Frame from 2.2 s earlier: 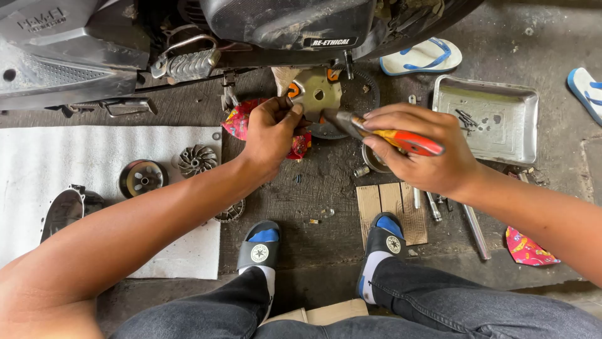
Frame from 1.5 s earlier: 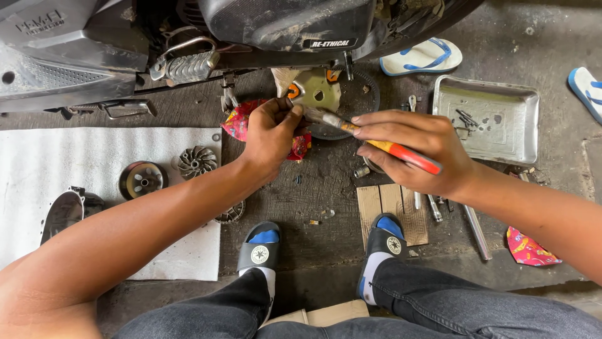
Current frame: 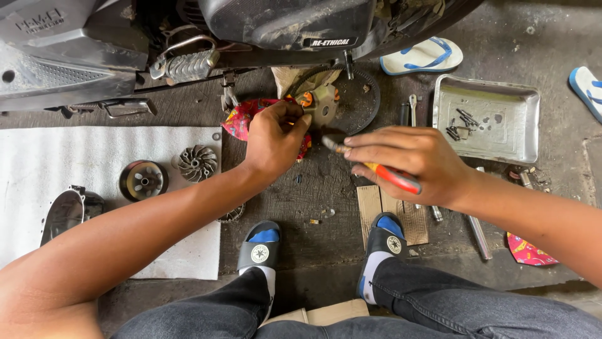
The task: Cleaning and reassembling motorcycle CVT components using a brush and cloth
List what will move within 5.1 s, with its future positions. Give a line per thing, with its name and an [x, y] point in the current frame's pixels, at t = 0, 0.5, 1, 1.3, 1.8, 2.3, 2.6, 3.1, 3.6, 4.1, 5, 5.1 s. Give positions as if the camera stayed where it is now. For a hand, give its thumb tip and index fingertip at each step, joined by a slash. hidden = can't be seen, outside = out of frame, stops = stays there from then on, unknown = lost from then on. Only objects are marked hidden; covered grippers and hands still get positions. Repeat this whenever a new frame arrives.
paintbrush with red and yellow handle: [371, 164] [370, 140] [380, 134] [369, 138] [375, 146] [376, 143] [375, 139] [368, 148] [373, 134] [370, 115] [393, 112] [384, 117]
metal ramp plate with orange sliders: [321, 107] [320, 109] [317, 108] [315, 108] [317, 109] [318, 109] [318, 107] [323, 103] [322, 105] [330, 117] stops
left hand: [303, 121]/[303, 119] [309, 128]/[306, 120] [308, 129]/[305, 124] [302, 126]/[302, 121] [304, 130]/[302, 119] [304, 132]/[302, 121] [302, 123]/[301, 113] [304, 109]/[303, 109] [305, 112]/[303, 112] [314, 122]/[322, 113] [313, 118]/[309, 115] [315, 118]/[311, 113]
right hand: [361, 171]/[350, 160] [363, 149]/[357, 137] [369, 145]/[369, 130] [363, 148]/[357, 133] [367, 155]/[365, 145] [367, 151]/[366, 142] [368, 148]/[364, 137] [362, 154]/[356, 151] [365, 144]/[359, 134] [358, 123]/[360, 110] [382, 120]/[383, 112] [374, 128]/[374, 120]

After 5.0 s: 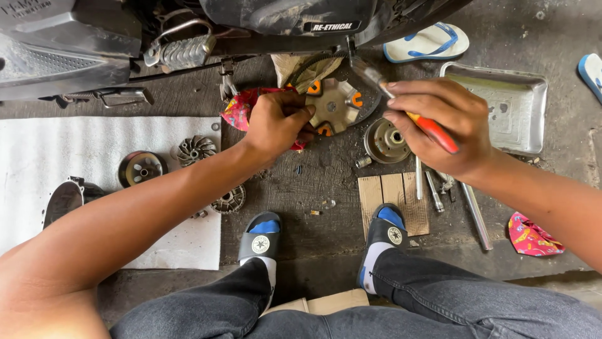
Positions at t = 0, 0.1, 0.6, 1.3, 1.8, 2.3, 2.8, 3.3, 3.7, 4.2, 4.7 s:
paintbrush with red and yellow handle: [400, 104] [390, 108] [385, 116] [386, 122] [360, 145] [342, 120] [317, 125] [332, 102] [300, 140] [288, 145] [288, 145]
metal ramp plate with orange sliders: [331, 106] [335, 107] [337, 110] [332, 104] [332, 105] [312, 112] [301, 104] [288, 105] [267, 112] [276, 123] [209, 150]
left hand: [316, 110]/[313, 106] [318, 110]/[315, 105] [317, 114]/[316, 108] [309, 107]/[308, 106] [304, 113]/[306, 106] [290, 118]/[288, 115] [278, 118]/[277, 109] [270, 112]/[267, 107] [249, 118]/[246, 113] [261, 128]/[257, 123] [185, 166]/[186, 164]
right hand: [388, 112]/[389, 104] [380, 120]/[380, 111] [372, 127]/[371, 120] [373, 125]/[371, 128] [356, 158]/[346, 145] [349, 137]/[339, 129] [316, 135]/[315, 131] [328, 114]/[330, 102] [310, 160]/[297, 150] [292, 121]/[283, 124] [220, 156]/[218, 152]

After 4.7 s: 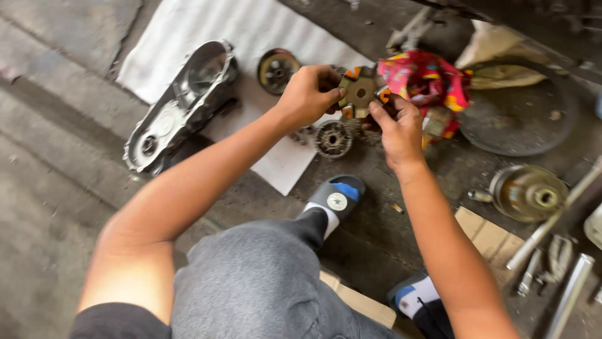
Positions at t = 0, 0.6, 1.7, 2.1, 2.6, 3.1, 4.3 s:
metal ramp plate with orange sliders: [360, 92] [262, 115] stops
finned metal pulley face: [338, 86] [338, 86] [338, 86] [343, 86] [350, 87] [350, 86] [358, 92]
left hand: [339, 94]/[339, 93] [250, 123]/[246, 123] [281, 98]/[275, 114] [338, 83]/[342, 76] [342, 78]/[345, 76] [338, 84]/[349, 69] [349, 105]/[355, 91]
right hand: [374, 105]/[373, 99] [371, 142]/[369, 133] [383, 137]/[379, 145] [402, 141]/[400, 144] [412, 149]/[407, 151] [393, 141]/[390, 138] [367, 101]/[360, 101]

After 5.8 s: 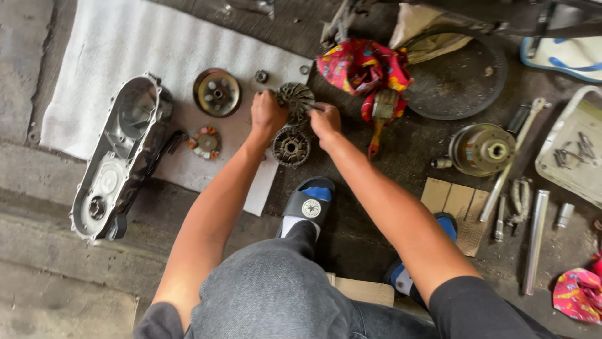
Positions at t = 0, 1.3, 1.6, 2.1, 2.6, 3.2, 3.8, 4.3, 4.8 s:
paintbrush with red and yellow handle: [379, 123] hidden [447, 101] [581, 135] [580, 175] outside outside outside outside
finned metal pulley face: [294, 103] [395, 91] [394, 83] [425, 105] [462, 104] [467, 122] [472, 114] [462, 99] [464, 98]
left hand: [285, 106]/[272, 102] [382, 95]/[390, 51] [387, 92]/[383, 52] [413, 123]/[420, 74] [441, 131]/[456, 79] [446, 143]/[465, 86] [453, 135]/[470, 84] [445, 118]/[455, 75] [445, 119]/[464, 65]
right hand: [309, 109]/[312, 105] [364, 115]/[379, 104] [464, 118]/[460, 110] [581, 157]/[597, 149] [521, 173]/[544, 156] [588, 95]/outside [546, 135]/[582, 138] [576, 93]/outside [542, 132]/[576, 125]

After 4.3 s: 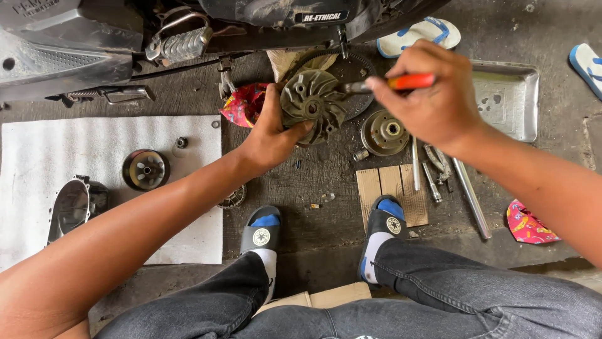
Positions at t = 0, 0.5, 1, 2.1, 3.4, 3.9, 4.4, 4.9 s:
paintbrush with red and yellow handle: [378, 85] [371, 102] [378, 93] [369, 99] [375, 92] [366, 95] [366, 99] [362, 120]
finned metal pulley face: [312, 107] [314, 106] [306, 102] [307, 95] [302, 84] [300, 82] [295, 76] [310, 91]
left hand: [309, 125]/[298, 93] [310, 125]/[300, 84] [301, 122]/[291, 88] [304, 115]/[291, 81] [299, 103]/[282, 69] [295, 102]/[280, 69] [276, 81]/[276, 64] [299, 98]/[293, 79]
right hand: [372, 78]/[399, 86] [349, 114]/[361, 103] [362, 107]/[378, 95] [351, 114]/[357, 100] [356, 95]/[370, 99] [350, 98]/[365, 101] [363, 114]/[362, 98] [361, 131]/[356, 120]

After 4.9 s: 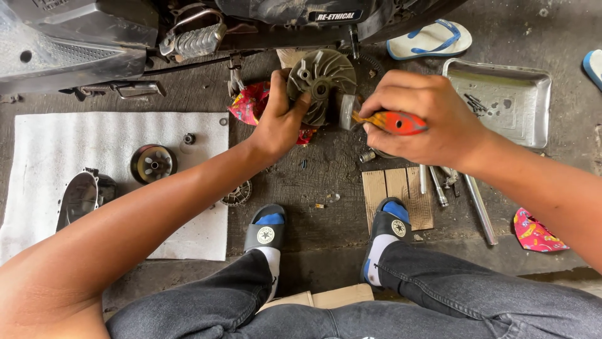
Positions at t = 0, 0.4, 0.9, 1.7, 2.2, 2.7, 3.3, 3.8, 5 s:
paintbrush with red and yellow handle: [373, 119] [374, 115] [375, 101] [367, 117] [371, 121] [373, 109] [382, 77] [374, 80] [419, 73]
finned metal pulley face: [321, 89] [317, 79] [315, 76] [322, 78] [325, 76] [324, 80] [327, 92] [332, 93] [324, 90]
left hand: [310, 95]/[304, 76] [305, 84]/[299, 67] [305, 86]/[295, 70] [306, 84]/[298, 72] [309, 87]/[300, 71] [308, 88]/[300, 70] [328, 110]/[313, 74] [338, 115]/[332, 79] [304, 96]/[300, 75]
right hand: [372, 130]/[367, 118] [369, 131]/[367, 117] [373, 116]/[369, 103] [359, 125]/[356, 120] [364, 126]/[361, 122] [363, 113]/[360, 107] [371, 74]/[379, 74] [362, 76]/[373, 75] [411, 75]/[405, 66]

